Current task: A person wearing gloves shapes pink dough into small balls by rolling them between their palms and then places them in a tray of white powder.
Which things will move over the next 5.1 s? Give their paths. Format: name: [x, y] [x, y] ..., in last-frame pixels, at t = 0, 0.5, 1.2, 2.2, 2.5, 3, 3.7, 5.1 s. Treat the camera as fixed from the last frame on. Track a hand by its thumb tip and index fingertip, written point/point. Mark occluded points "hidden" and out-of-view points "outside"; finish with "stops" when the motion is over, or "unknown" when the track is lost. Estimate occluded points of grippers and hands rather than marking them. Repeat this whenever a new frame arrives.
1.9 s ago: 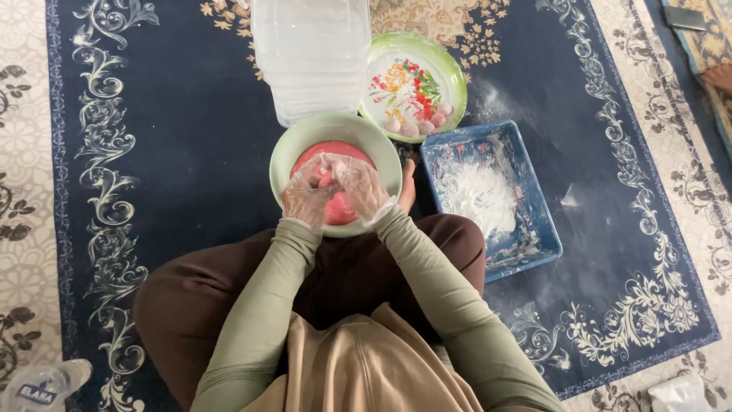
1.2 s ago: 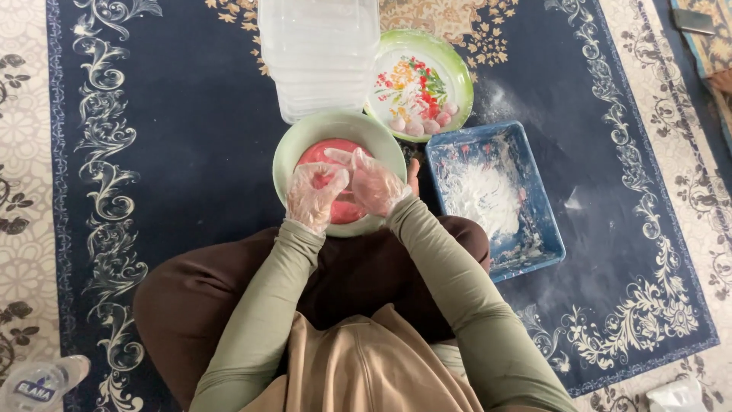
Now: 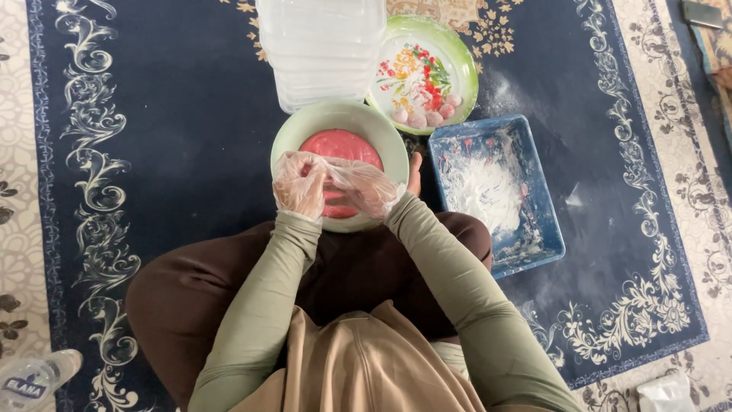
small piece of pink dough: hidden hidden hidden hidden hidden [343, 173] [299, 152] [342, 168]
left hand: [324, 165]/[323, 165] [318, 161]/[318, 168] [314, 153]/[311, 160] [322, 165]/[325, 144] [341, 167]/[330, 144] [338, 168]/[333, 153] [301, 149]/[282, 130] [352, 172]/[346, 158]
right hand: [418, 147]/[332, 160] [350, 163]/[321, 155] [419, 151]/[332, 166] [421, 155]/[380, 144] [341, 174]/[336, 147] [415, 148]/[376, 144] [424, 150]/[363, 140] [411, 130]/[351, 134]

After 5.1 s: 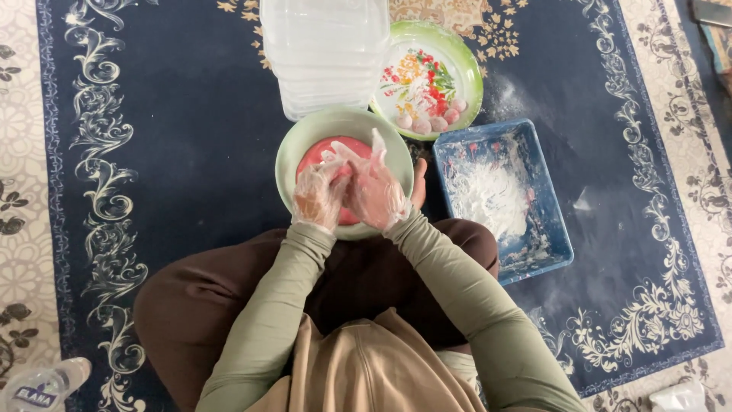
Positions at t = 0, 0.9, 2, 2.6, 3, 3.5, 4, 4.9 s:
small piece of pink dough: [341, 173] [324, 169] [338, 164] [331, 165] [332, 171] [340, 158] [327, 166] [340, 163]
left hand: [352, 177]/[345, 162] [323, 164]/[316, 152] [302, 155]/[302, 149] [338, 157]/[338, 143] [337, 170]/[331, 160] [325, 158]/[314, 152] [335, 162]/[324, 146] [326, 153]/[309, 148]
right hand: [409, 134]/[349, 139] [425, 158]/[340, 151] [361, 172]/[384, 137] [418, 157]/[376, 142] [419, 144]/[363, 157] [390, 158]/[368, 148] [426, 158]/[384, 131] [407, 154]/[411, 123]

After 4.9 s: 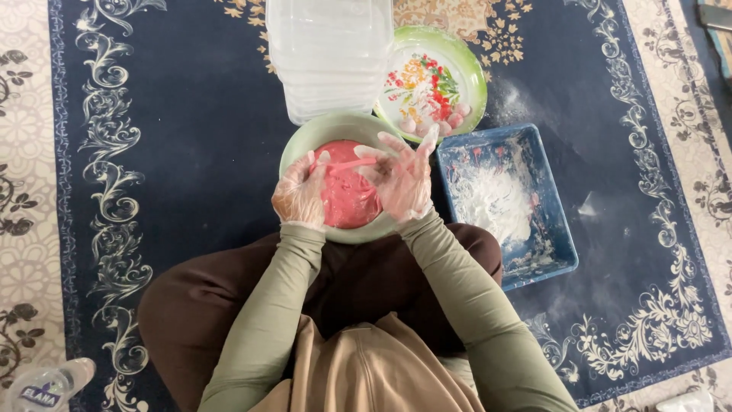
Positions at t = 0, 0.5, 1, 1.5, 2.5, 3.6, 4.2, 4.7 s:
small piece of pink dough: [341, 166] [323, 168] [330, 163] [334, 168] [332, 167] [348, 172] [342, 181] [335, 173]
left hand: [328, 156]/[311, 150] [331, 161]/[312, 145] [343, 168]/[329, 149] [334, 174]/[311, 144] [340, 175]/[328, 151] [347, 159]/[344, 155] [335, 181]/[328, 164] [332, 169]/[313, 148]
right hand: [408, 156]/[412, 126] [427, 165]/[389, 128] [424, 159]/[352, 152] [430, 160]/[380, 129] [425, 167]/[382, 132] [437, 162]/[387, 139] [435, 162]/[375, 145] [427, 151]/[388, 138]

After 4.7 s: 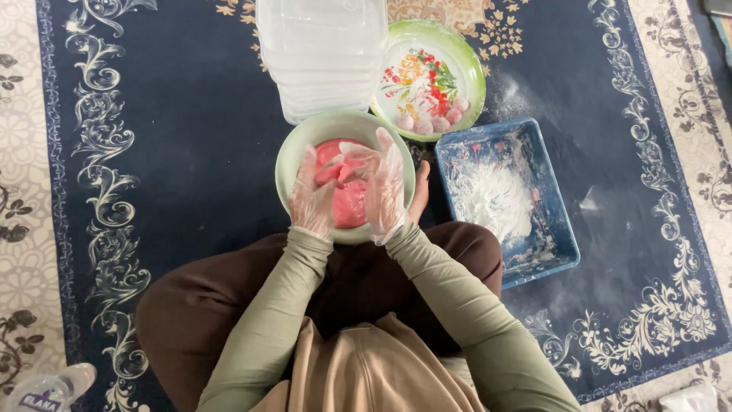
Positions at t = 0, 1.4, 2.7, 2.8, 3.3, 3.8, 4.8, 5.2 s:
small piece of pink dough: [331, 173] [341, 179] [346, 168] [347, 167] [348, 169] [352, 180] [343, 174] [344, 178]
left hand: [327, 169]/[309, 148] [331, 165]/[348, 163] [328, 164]/[318, 157] [332, 163]/[322, 155] [347, 170]/[315, 140] [348, 183]/[331, 149] [332, 167]/[315, 145] [339, 165]/[318, 147]
right hand: [423, 151]/[384, 137] [429, 167]/[380, 138] [380, 176]/[371, 164] [418, 163]/[382, 158] [426, 148]/[369, 150] [391, 175]/[369, 179] [427, 164]/[361, 157] [430, 168]/[372, 159]

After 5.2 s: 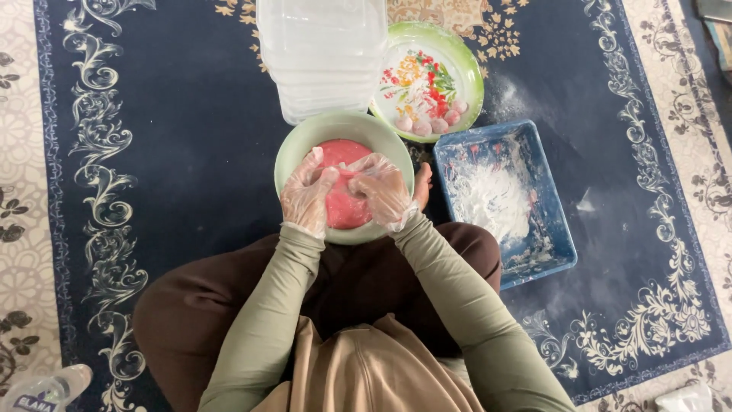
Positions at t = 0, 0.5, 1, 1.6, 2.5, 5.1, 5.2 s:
small piece of pink dough: [345, 177] [355, 169] [345, 172] [346, 175] [339, 173] hidden [335, 199]
left hand: [341, 165]/[320, 147] [342, 162]/[321, 155] [338, 164]/[323, 149] [338, 169]/[328, 161] [333, 163]/[318, 150] [336, 165]/[349, 151] [323, 164]/[336, 147]
right hand: [431, 167]/[374, 159] [387, 159]/[373, 153] [429, 161]/[373, 148] [390, 174]/[368, 168] [422, 145]/[377, 146] [352, 167]/[350, 134] [387, 168]/[351, 136]

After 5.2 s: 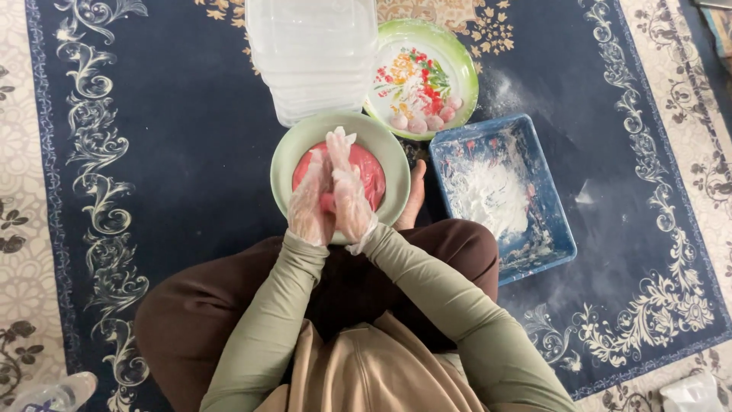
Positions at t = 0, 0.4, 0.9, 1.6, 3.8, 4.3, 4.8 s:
left hand: [314, 168]/[326, 150] [338, 183]/[334, 154] [288, 178]/[317, 155] [290, 175]/[321, 142] [297, 188]/[316, 155] [304, 186]/[327, 156] [297, 192]/[311, 141]
right hand: [378, 170]/[341, 139] [415, 166]/[347, 134] [331, 201]/[312, 151] [309, 203]/[310, 162] [416, 163]/[356, 125] [402, 172]/[330, 141] [321, 193]/[316, 146]

